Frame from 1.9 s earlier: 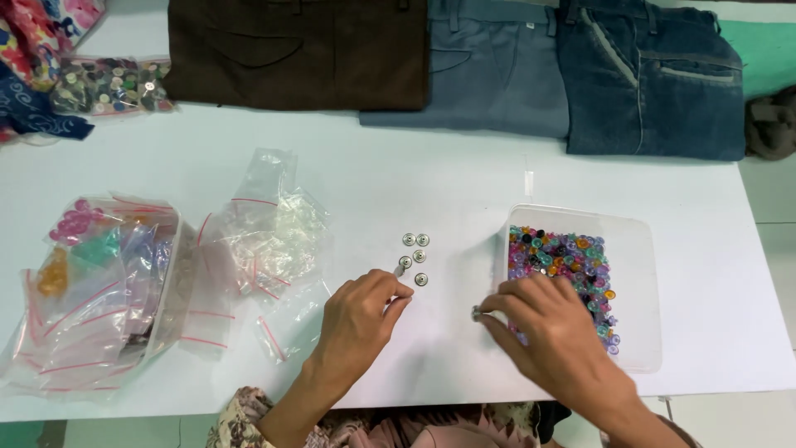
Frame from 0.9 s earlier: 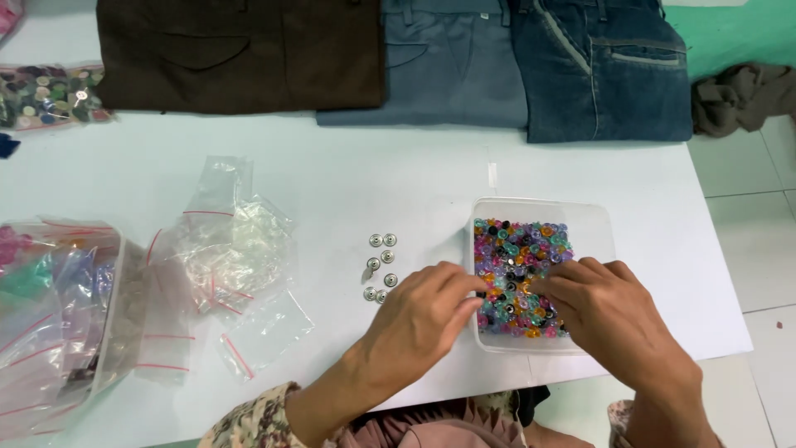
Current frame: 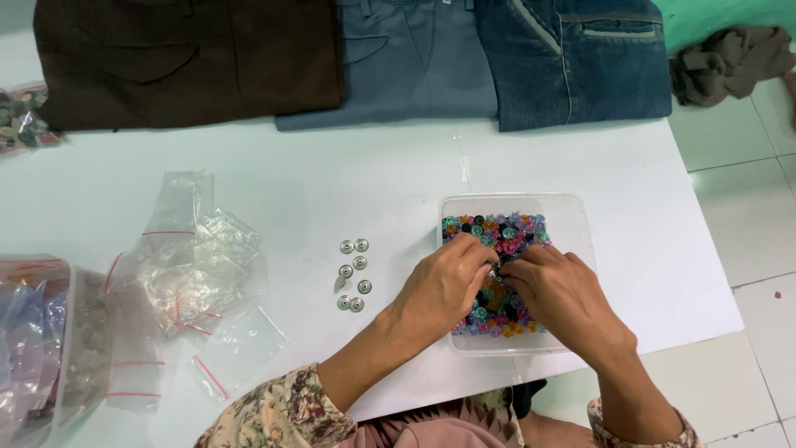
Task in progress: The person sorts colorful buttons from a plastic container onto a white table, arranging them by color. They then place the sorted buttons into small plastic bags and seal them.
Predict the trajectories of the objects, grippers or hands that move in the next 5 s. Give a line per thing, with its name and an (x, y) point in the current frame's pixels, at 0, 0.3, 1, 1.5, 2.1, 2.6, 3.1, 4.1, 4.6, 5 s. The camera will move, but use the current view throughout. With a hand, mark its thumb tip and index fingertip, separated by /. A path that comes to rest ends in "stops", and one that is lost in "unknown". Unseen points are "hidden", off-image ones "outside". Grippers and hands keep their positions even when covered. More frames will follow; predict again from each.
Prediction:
left hand: (489, 264)/(492, 259) (489, 265)/(494, 261) (490, 266)/(494, 262) (503, 278)/(498, 259) (498, 268)/(495, 256) stops
right hand: (513, 279)/(511, 276) (505, 282)/(504, 276) (499, 280)/(500, 274) (505, 267)/(502, 262) (542, 265)/(529, 253) (565, 292)/(529, 270) (547, 312)/(494, 280) (575, 286)/(542, 271) (554, 278)/(525, 258) (521, 263)/(519, 269)

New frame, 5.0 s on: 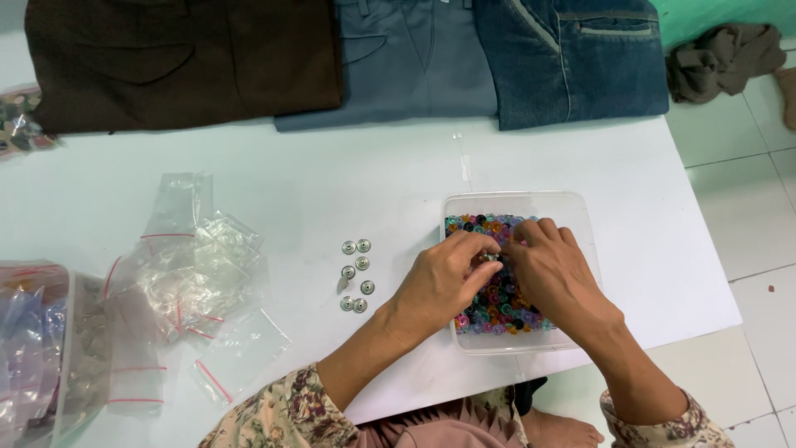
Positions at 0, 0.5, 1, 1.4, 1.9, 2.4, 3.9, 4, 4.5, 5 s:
small clear zip bag with red seal: (244, 356) (244, 356) (244, 356) (244, 356) (244, 356) (252, 353) (317, 256) (322, 253) (328, 256) (321, 271)
silver metal button: (489, 256) (488, 258) (361, 321) (338, 330) (328, 326) stops
silver metal button: hidden hidden (394, 339) (347, 330) (340, 334) stops
left hand: (497, 263)/(494, 248) (494, 263)/(494, 251) (368, 330)/(361, 317) (347, 338)/(343, 321) (331, 348)/(331, 332) (271, 366)/(256, 354) (317, 255)/(312, 258) (317, 257)/(315, 258) (319, 264)/(314, 264) (341, 305)/(338, 237)
right hand: (518, 258)/(516, 265) (515, 250)/(518, 254) (411, 341)/(408, 322) (363, 330)/(357, 317) (397, 306)/(394, 270) (402, 286)/(400, 250) (361, 254)/(360, 232) (357, 258)/(358, 242) (345, 271)/(342, 247) (339, 287)/(328, 285)

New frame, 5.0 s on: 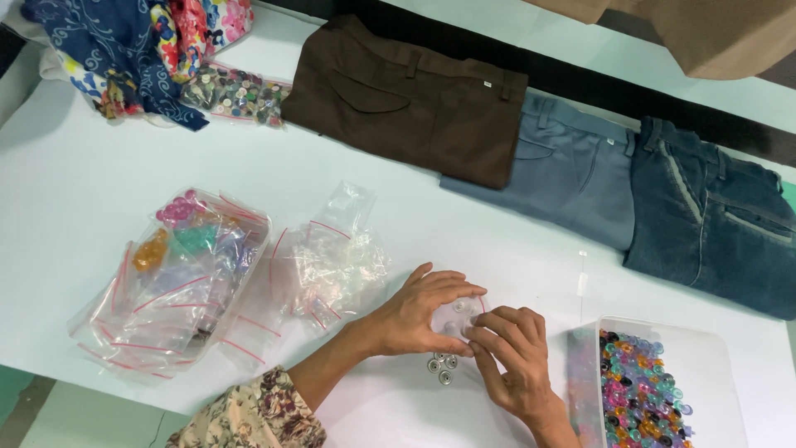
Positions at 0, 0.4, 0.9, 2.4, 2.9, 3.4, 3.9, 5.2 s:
small clear zip bag with red seal: (458, 317) (453, 305) (450, 295) (456, 311) (442, 282) (439, 278) (448, 296) (437, 279)
silver metal button: (453, 328) (453, 328) (453, 328) (453, 328) (453, 328) (448, 332) (484, 310) hidden
left hand: (469, 356)/(483, 295) (466, 333)/(475, 284) (464, 316)/(471, 279) (471, 337)/(476, 294) (456, 307)/(459, 265) (454, 299)/(458, 260) (465, 319)/(467, 279) (454, 299)/(456, 259)
right hand: (475, 339)/(468, 334) (496, 324)/(493, 307) (467, 316)/(468, 308) (489, 317)/(493, 308) (486, 317)/(482, 306) (462, 337)/(452, 325) (491, 315)/(489, 308) (479, 325)/(472, 313)

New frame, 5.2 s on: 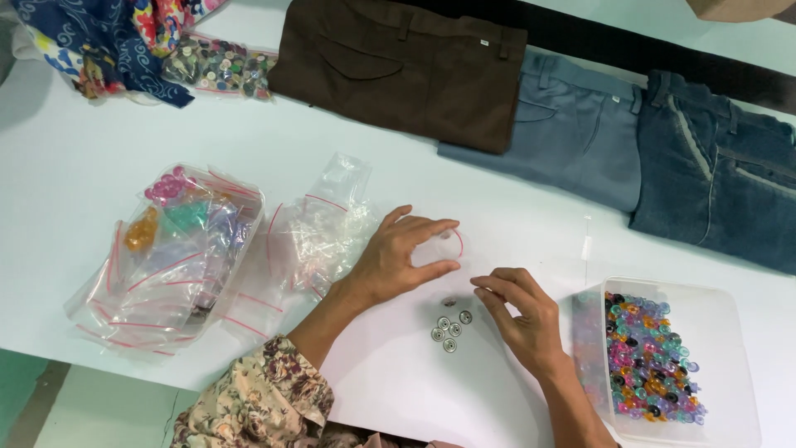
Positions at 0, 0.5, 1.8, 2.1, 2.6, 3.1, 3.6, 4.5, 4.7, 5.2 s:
small clear zip bag with red seal: (438, 249) (435, 246) (460, 282) (460, 282) (455, 271) (440, 248) (452, 267) (445, 256) (436, 241) (439, 248)
silver metal button: (465, 317) hidden (503, 287) (500, 289) hidden hidden hidden hidden hidden hidden
silver metal button: (454, 330) (454, 330) (454, 330) (454, 330) (454, 330) (468, 312) (482, 294) hidden hidden hidden
silver metal button: (449, 345) (449, 345) (449, 345) (449, 345) (449, 345) (449, 345) (449, 345) (449, 345) (449, 345) (472, 320)
left hand: (455, 267)/(456, 227) (452, 262)/(453, 224) (475, 303)/(481, 261) (475, 302)/(480, 262) (470, 291)/(474, 250) (456, 265)/(458, 229) (466, 286)/(471, 246) (461, 274)/(463, 235) (453, 258)/(452, 220) (456, 265)/(457, 228)
right hand: (481, 293)/(474, 281) (456, 316)/(446, 305) (492, 294)/(495, 270) (494, 293)/(487, 281) (497, 288)/(493, 279) (450, 326)/(442, 314) (491, 302)/(483, 291) (481, 302)/(474, 290) (440, 350)/(435, 315) (446, 340)/(438, 335)

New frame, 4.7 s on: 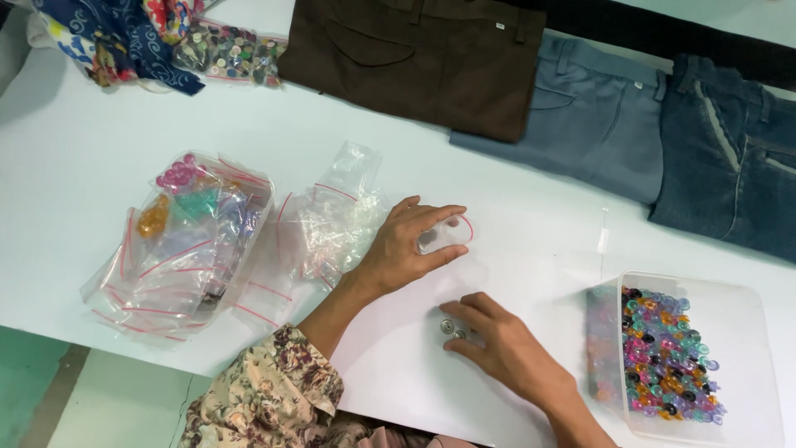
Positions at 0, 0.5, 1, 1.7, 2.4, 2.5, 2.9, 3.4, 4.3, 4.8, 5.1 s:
small clear zip bag with red seal: (445, 234) (449, 241) (467, 271) (466, 269) (473, 274) (472, 266) (486, 274) (495, 263) (513, 277) stops
silver metal button: (460, 333) (482, 312) (507, 288) (500, 301) hidden hidden hidden hidden hidden hidden hidden
left hand: (463, 252)/(462, 212) (466, 258)/(467, 221) (481, 288)/(486, 251) (480, 286)/(487, 248) (499, 298)/(489, 260) (494, 286)/(478, 250) (501, 292)/(484, 256) (476, 274)/(487, 248) (490, 290)/(499, 250) (496, 290)/(500, 255) (497, 292)/(494, 277)
right hand: (448, 345)/(443, 309) (454, 334)/(446, 329) (515, 296)/(506, 287) (491, 315)/(490, 293) (500, 290)/(512, 258) (498, 291)/(522, 249) (495, 288)/(493, 276) (505, 277)/(506, 273) (504, 275)/(502, 269) (509, 272)/(506, 261) (503, 279)/(505, 276)

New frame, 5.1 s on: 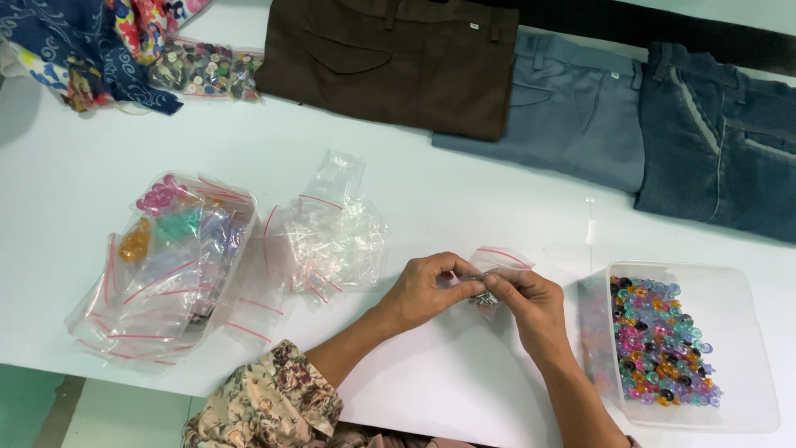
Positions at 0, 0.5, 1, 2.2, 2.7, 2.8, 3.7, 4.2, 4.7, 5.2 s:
small clear zip bag with red seal: (496, 275) (488, 277) (485, 278) (441, 332) (348, 336) (317, 340) (52, 346) (94, 329) hidden hidden
left hand: (479, 292)/(476, 277) (477, 286)/(470, 287) (477, 279)/(468, 278) (458, 294)/(459, 298) (213, 302)/(188, 286) (171, 325)/(146, 306) (147, 375)/(127, 360) (426, 368)/(439, 353) (593, 314)/(598, 320) (587, 305)/(597, 309)
right hand: (486, 279)/(487, 275) (494, 271)/(487, 283) (503, 270)/(489, 284) (468, 303)/(463, 301) (395, 296)/(388, 304) (369, 291)/(362, 298) (212, 334)/(152, 335) (479, 412)/(457, 392) (687, 367)/(665, 347) (651, 335)/(633, 332)

